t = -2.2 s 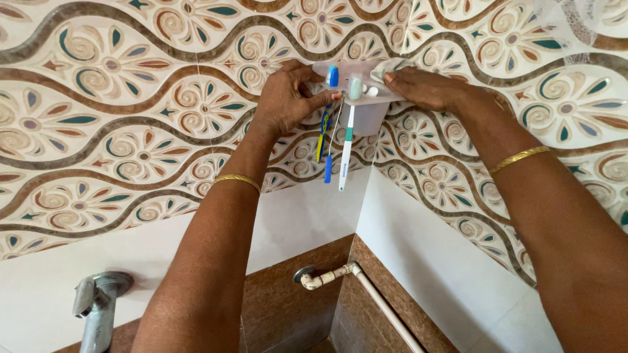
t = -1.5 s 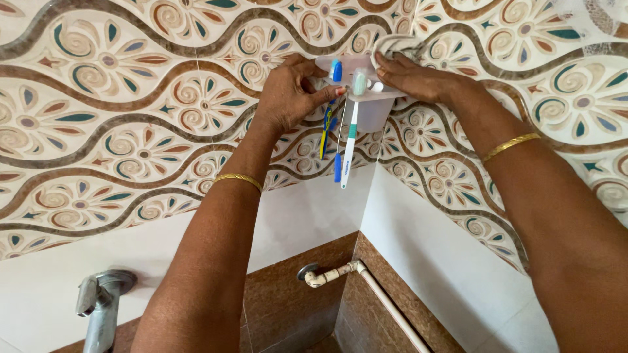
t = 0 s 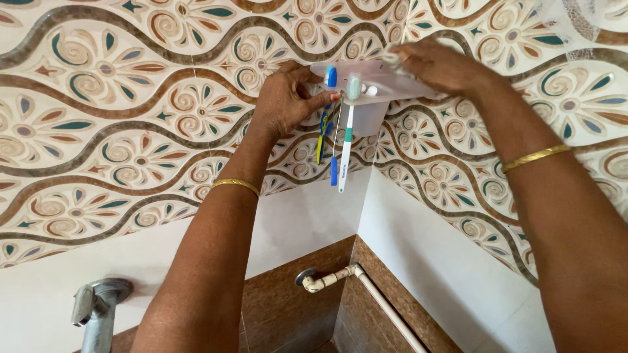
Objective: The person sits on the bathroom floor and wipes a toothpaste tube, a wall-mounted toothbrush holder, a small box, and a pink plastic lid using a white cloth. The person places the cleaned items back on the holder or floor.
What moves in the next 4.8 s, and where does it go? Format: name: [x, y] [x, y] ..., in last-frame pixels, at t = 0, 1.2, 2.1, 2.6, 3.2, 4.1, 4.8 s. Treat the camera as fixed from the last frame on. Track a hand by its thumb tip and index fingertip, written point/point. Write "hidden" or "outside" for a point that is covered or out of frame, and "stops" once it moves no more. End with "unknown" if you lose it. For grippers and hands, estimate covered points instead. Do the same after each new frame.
white cloth: [400, 59] [403, 109] [429, 17] [400, 68] [394, 46] [386, 68] [351, 65]
left hand: [340, 101]/[318, 85] [341, 102]/[321, 85] [339, 104]/[317, 87] [339, 105]/[316, 88] [339, 102]/[318, 86] [319, 96]/[318, 85] [311, 91]/[309, 83]
right hand: [402, 58]/[391, 56] [415, 92]/[400, 77] [423, 45]/[421, 18] [385, 85]/[397, 86] [377, 78]/[372, 65] [380, 78]/[373, 78] [367, 77]/[347, 74]

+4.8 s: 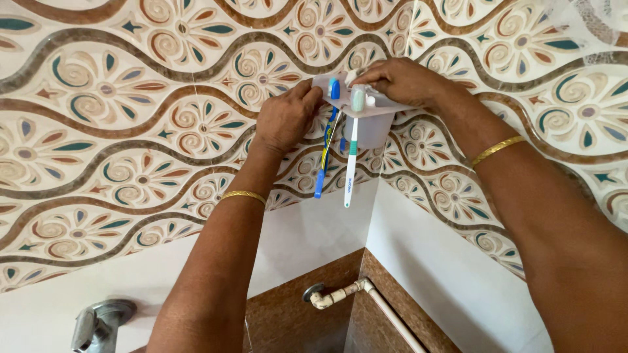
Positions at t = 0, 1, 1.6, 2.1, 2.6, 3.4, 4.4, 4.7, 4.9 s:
white cloth: [357, 76] [424, 127] [412, 124] [442, 213] [398, 329] outside outside outside outside
left hand: [318, 104]/[315, 96] [327, 104]/[317, 100] [324, 102]/[316, 99] [289, 147]/[295, 123] outside outside outside outside outside
right hand: [374, 89]/[353, 85] [449, 133]/[438, 116] [422, 107]/[412, 96] [475, 216]/[456, 188] [420, 317]/[400, 303] outside outside outside outside

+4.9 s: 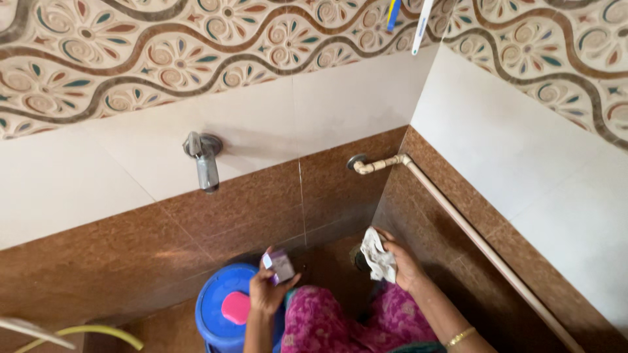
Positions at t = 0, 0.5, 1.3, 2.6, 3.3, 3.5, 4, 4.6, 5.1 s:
white cloth: [378, 255] [351, 269] [371, 240] [405, 246] [393, 258] [401, 256] [405, 241] [403, 253] [389, 259]
small purple and white box: [279, 266] [370, 257] [365, 266] [377, 261] [370, 255] [378, 261] [377, 260] [378, 266] [364, 264]
left hand: [272, 273]/[271, 247] [339, 239]/[367, 230] [330, 234]/[358, 228] [361, 244]/[360, 231] [355, 243]/[353, 236] [364, 254]/[347, 227] [361, 243]/[366, 238] [367, 263]/[342, 222] [349, 237]/[350, 234]
right hand: [383, 245]/[372, 229] [355, 281]/[350, 256] [373, 244]/[368, 226] [393, 242]/[393, 229] [384, 254]/[387, 242] [389, 249]/[389, 240] [410, 233]/[403, 221] [392, 251]/[388, 237] [384, 258]/[382, 240]

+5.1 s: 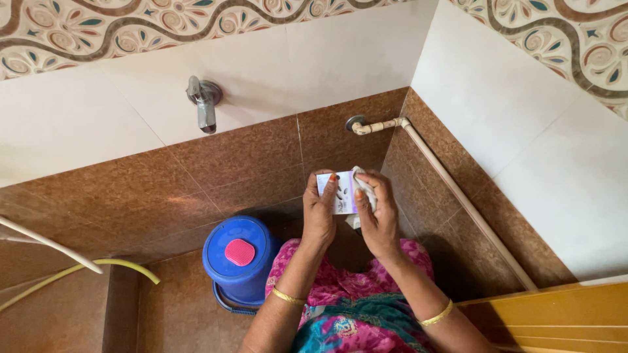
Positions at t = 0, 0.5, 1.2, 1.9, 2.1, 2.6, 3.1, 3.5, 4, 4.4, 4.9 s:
white cloth: [363, 194] [382, 189] [370, 180] [343, 184] [319, 210] [318, 210] [320, 210] [336, 196] [358, 197] [347, 211] [332, 197]
small purple and white box: [337, 193] [351, 199] [339, 191] [334, 201] [331, 191] [333, 190] [333, 190] [339, 195] [339, 197] [332, 190] [326, 196]
left hand: [332, 177]/[333, 175] [343, 197]/[340, 182] [324, 176]/[328, 157] [310, 180]/[336, 164] [301, 182]/[328, 166] [303, 179]/[332, 163] [304, 178]/[333, 164] [314, 179]/[343, 166] [327, 181]/[330, 177] [319, 179]/[328, 171] [295, 189]/[342, 178]
right hand: [358, 192]/[359, 177] [372, 180]/[373, 173] [373, 187]/[370, 165] [341, 196]/[342, 175] [324, 221]/[320, 200] [324, 222]/[317, 202] [325, 223]/[318, 203] [335, 207]/[332, 186] [355, 192]/[354, 174] [342, 205]/[340, 189] [331, 213]/[325, 199]

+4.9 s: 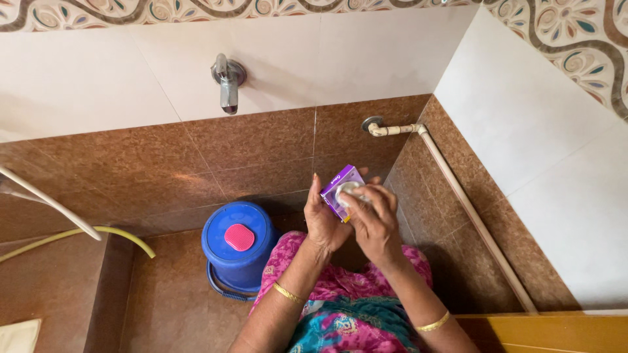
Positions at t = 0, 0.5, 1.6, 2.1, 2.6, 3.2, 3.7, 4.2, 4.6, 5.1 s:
white cloth: [349, 193] [349, 195] [354, 215] [381, 178] [387, 205] [350, 203] [341, 205] [374, 207] [339, 183] [358, 183]
left hand: [312, 180]/[362, 175] [323, 182]/[357, 169] [312, 177]/[330, 157] [331, 185]/[353, 172] [326, 186]/[352, 168] [318, 177]/[343, 176] [321, 178]/[333, 179] [338, 183]/[350, 169] [314, 176]/[352, 164] [323, 176]/[356, 174]
right hand: [346, 209]/[343, 194] [350, 211]/[343, 196] [340, 213]/[353, 192] [368, 185]/[372, 165] [376, 207]/[374, 191] [352, 215]/[341, 196] [346, 221]/[342, 209] [370, 206]/[374, 193] [340, 205]/[346, 177] [357, 200]/[360, 175]

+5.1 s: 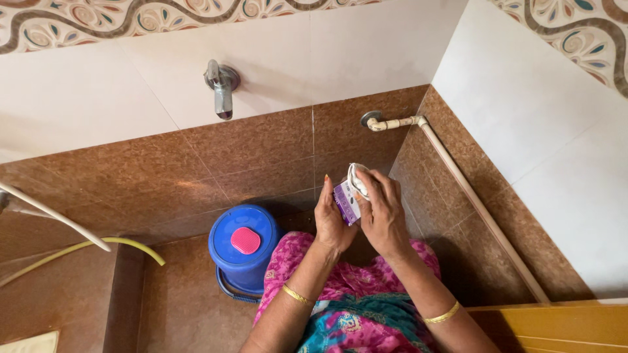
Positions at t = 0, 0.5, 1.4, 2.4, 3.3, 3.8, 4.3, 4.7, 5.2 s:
white cloth: [358, 181] [384, 186] [352, 191] [370, 175] [371, 192] [348, 191] [397, 177] [355, 186] [413, 185]
small purple and white box: [347, 201] [347, 191] [355, 196] [350, 186] [337, 183] [350, 184] [364, 184] [360, 166] [386, 145]
left hand: [323, 176]/[356, 171] [361, 218]/[357, 172] [359, 211]/[355, 170] [323, 166]/[351, 155] [308, 166]/[331, 169] [324, 168]/[344, 175] [352, 175]/[357, 171] [341, 162]/[346, 154] [374, 141]/[374, 130]
right hand: [358, 198]/[359, 173] [383, 180]/[380, 162] [366, 205]/[351, 190] [370, 186]/[368, 166] [368, 205]/[369, 196] [348, 207]/[342, 187] [388, 181]/[391, 166] [360, 204]/[354, 189] [400, 165]/[398, 159]

